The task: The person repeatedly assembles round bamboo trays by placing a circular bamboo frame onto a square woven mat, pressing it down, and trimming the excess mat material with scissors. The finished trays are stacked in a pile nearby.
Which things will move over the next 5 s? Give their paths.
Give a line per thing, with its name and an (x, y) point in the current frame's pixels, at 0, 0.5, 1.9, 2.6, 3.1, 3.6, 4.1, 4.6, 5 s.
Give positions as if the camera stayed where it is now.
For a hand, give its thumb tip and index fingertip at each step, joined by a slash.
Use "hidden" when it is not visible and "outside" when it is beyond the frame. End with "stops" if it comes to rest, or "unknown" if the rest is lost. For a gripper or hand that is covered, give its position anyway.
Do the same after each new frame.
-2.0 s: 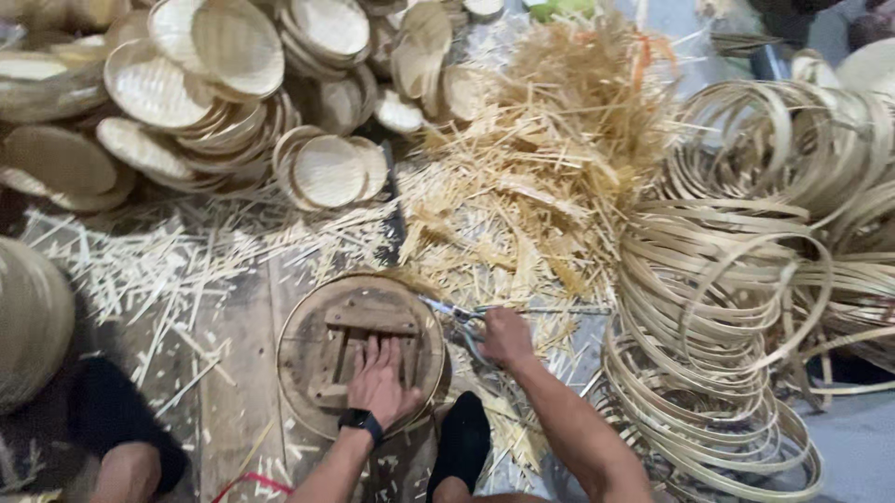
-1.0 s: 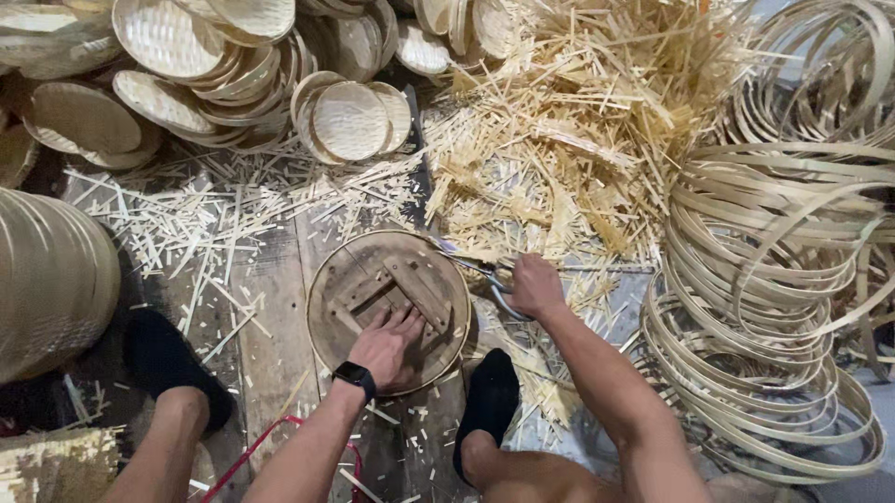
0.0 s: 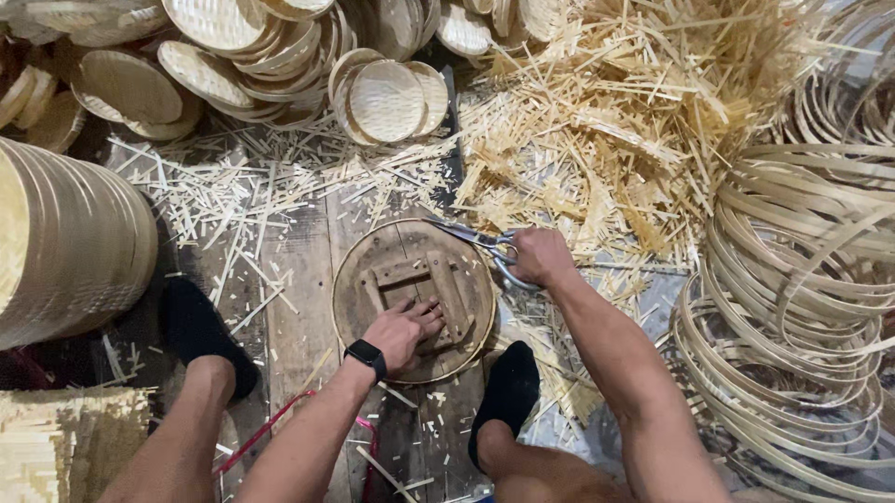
metal scissors: (492, 247) (548, 256) (538, 254) stops
round wooden mold: (414, 299) (420, 286) (420, 286) (420, 286) (423, 278) (442, 317) (448, 323) (415, 313) (392, 305)
round woven bamboo tray: (414, 302) (415, 299) (419, 294) (419, 271) (421, 274) (423, 263) (316, 260) (376, 285) (372, 289)
left hand: (412, 357)/(439, 322) (446, 229)/(445, 223) (349, 261)/(340, 269) (394, 342)/(390, 344) (378, 328)/(377, 324) (381, 317)/(366, 285) (188, 252)/(203, 256) (287, 235)/(283, 229) (452, 347)/(445, 309)
right hand: (509, 259)/(524, 255) (551, 295)/(570, 268) (488, 317)/(488, 317) (493, 298)/(494, 297) (481, 294)/(498, 272) (493, 268)/(456, 254) (510, 308)/(477, 297) (481, 342)/(465, 347) (472, 344)/(468, 355)

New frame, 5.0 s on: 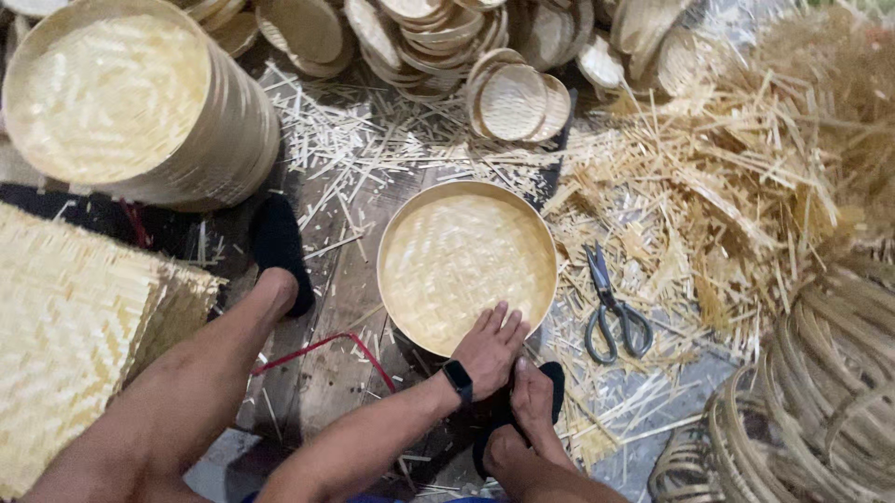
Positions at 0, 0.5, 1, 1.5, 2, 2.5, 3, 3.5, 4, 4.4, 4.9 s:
round wooden mold: (480, 286) (454, 271) stops
round woven bamboo tray: (467, 268) (203, 54) (53, 73) (40, 79) (108, 93) stops
square woven bamboo mat: (67, 321) (67, 321) (67, 321) (67, 321) (67, 321) outside outside (460, 278) (473, 278) (476, 272) (519, 270)
left hand: (508, 352)/(516, 315) (235, 178)/(256, 158) (139, 164)/(152, 146) (147, 180)/(150, 153) (131, 273)/(26, 200) (9, 356)/(8, 339) outside (464, 370)/(486, 340) (405, 271)/(391, 264) (402, 272)/(387, 264) (456, 307)/(453, 301)
right hand: (522, 361)/(512, 372) (520, 358)/(506, 361) (517, 355)/(503, 359) (517, 354)/(505, 357) (518, 351)/(506, 354) (521, 346)/(510, 350) (518, 343)/(507, 345) (571, 318)/(554, 312) (550, 314)/(562, 311) (469, 319)/(484, 279) (473, 320)/(486, 281)

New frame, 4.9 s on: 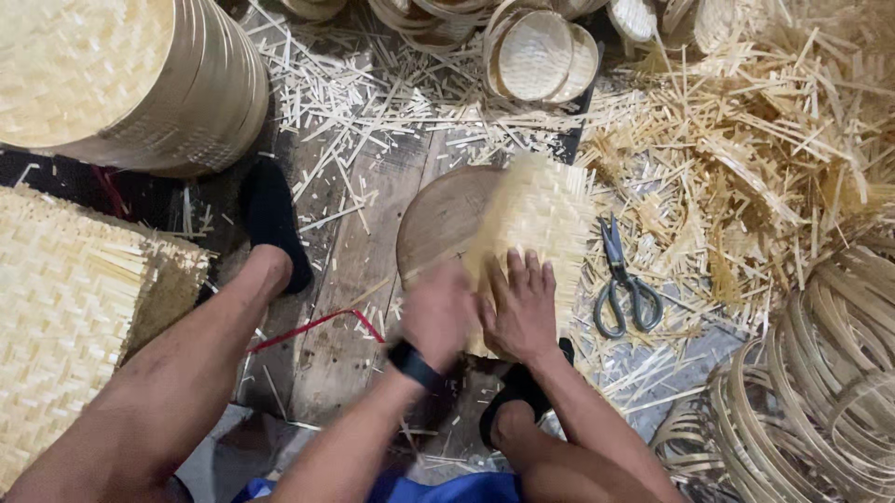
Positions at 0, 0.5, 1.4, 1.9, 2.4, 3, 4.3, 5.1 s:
square woven bamboo mat: (529, 245) (466, 251) (474, 252) stops
bamboo hoop: hidden hidden outside (591, 348) (590, 399) (503, 177) (487, 243) (465, 259)
left hand: (463, 285)/(460, 280) (389, 249)/(361, 223) (551, 253)/(545, 205) (553, 244)/(575, 245) (482, 203)/(481, 294) (348, 160)/(387, 177) (358, 195)/(374, 216) (385, 249)/(378, 237)
right hand: (480, 297)/(493, 256) (477, 298)/(489, 255) (832, 363)/(834, 367) (583, 301)/(665, 280) (506, 278)/(566, 278) (729, 157)/(681, 158) (629, 208)/(611, 239) (548, 271)/(555, 258)

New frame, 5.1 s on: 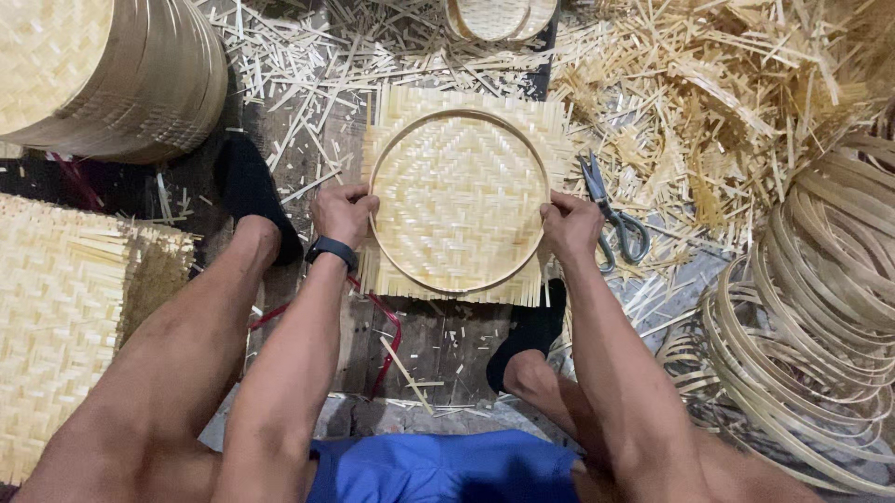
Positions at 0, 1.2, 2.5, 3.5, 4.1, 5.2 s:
square woven bamboo mat: (461, 197) (461, 197) (479, 189) (469, 200) (460, 193) (473, 176)
bamboo hoop: (459, 201) (460, 196) (476, 196) (468, 203) (460, 195) (472, 183)
left hand: (374, 199)/(364, 187) (376, 200)/(368, 193) (491, 90)/(485, 102) (451, 85)/(436, 110) (374, 117)/(383, 130) (342, 119)/(375, 120)
right hand: (547, 205)/(552, 191) (547, 201)/(553, 196) (510, 99)/(512, 90) (541, 120)/(534, 157) (596, 129)/(597, 143) (609, 186)/(573, 188)

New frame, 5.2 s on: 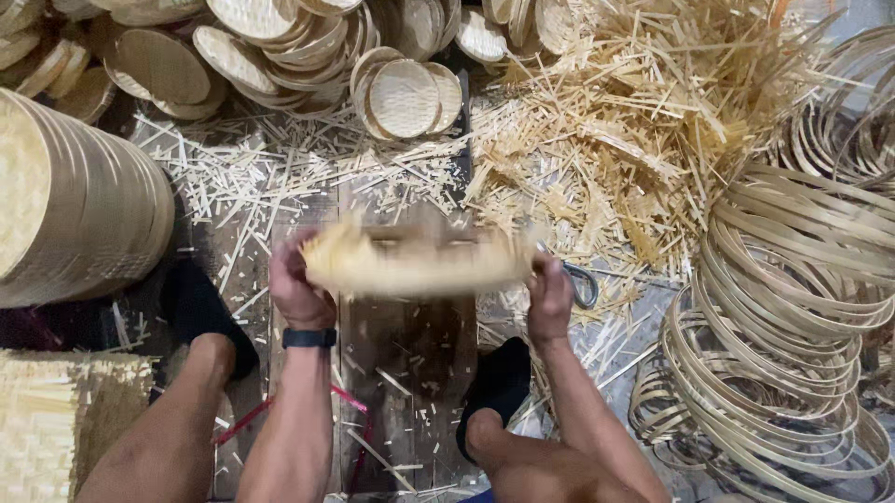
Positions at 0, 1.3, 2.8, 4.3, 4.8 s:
metal scissors: (576, 281) (550, 307) (529, 306) (509, 265) (497, 258)
round wooden mold: (422, 240) (412, 290) (407, 301) (427, 297) (425, 301)
square woven bamboo mat: (420, 265) (412, 291) (406, 303) (425, 300) (424, 303)
bamboo hoop: (420, 272) (412, 293) (406, 303) (425, 300) (424, 303)
left hand: (279, 244)/(314, 236) (462, 306)/(444, 257) (469, 283)/(416, 269) (455, 352)/(454, 296) (436, 367)/(453, 309)
right hand: (545, 261)/(515, 264) (543, 319)/(562, 309) (531, 317)/(553, 305) (513, 280)/(543, 272) (510, 274)/(533, 260)

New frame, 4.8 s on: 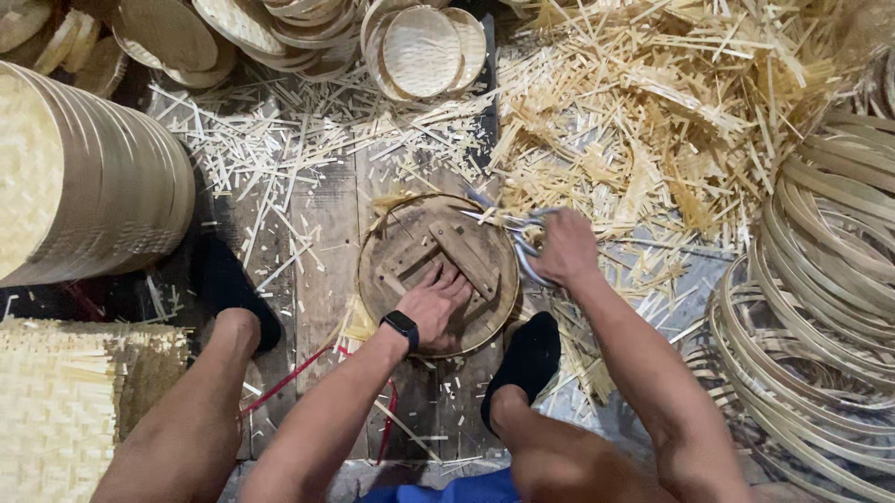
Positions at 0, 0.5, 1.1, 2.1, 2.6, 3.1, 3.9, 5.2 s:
metal scissors: (515, 229) (514, 238) (511, 230) (507, 239) (506, 237) (523, 262) (539, 253) (597, 235)
round wooden mold: (438, 275) (429, 276) (431, 275) (424, 276) (430, 281) (432, 284) (432, 283) (419, 281)
square woven bamboo mat: (438, 277) (429, 276) (431, 276) (424, 277) (430, 283) (432, 285) (432, 285) (419, 283)
bamboo hoop: (438, 277) (429, 278) (431, 276) (424, 277) (430, 283) (432, 285) (432, 285) (419, 283)
left hand: (450, 343)/(466, 283) (486, 288)/(439, 238) (468, 312)/(460, 248) (481, 280)/(431, 248) (476, 315)/(449, 261) (468, 332)/(455, 268) (446, 345)/(459, 281) (442, 271)/(440, 268)
right hand: (528, 246)/(553, 230) (522, 257)/(554, 235) (525, 253)/(550, 238) (516, 257)/(548, 237) (521, 254)/(547, 237) (525, 280)/(557, 264) (548, 262)/(567, 250) (585, 261)/(620, 255)

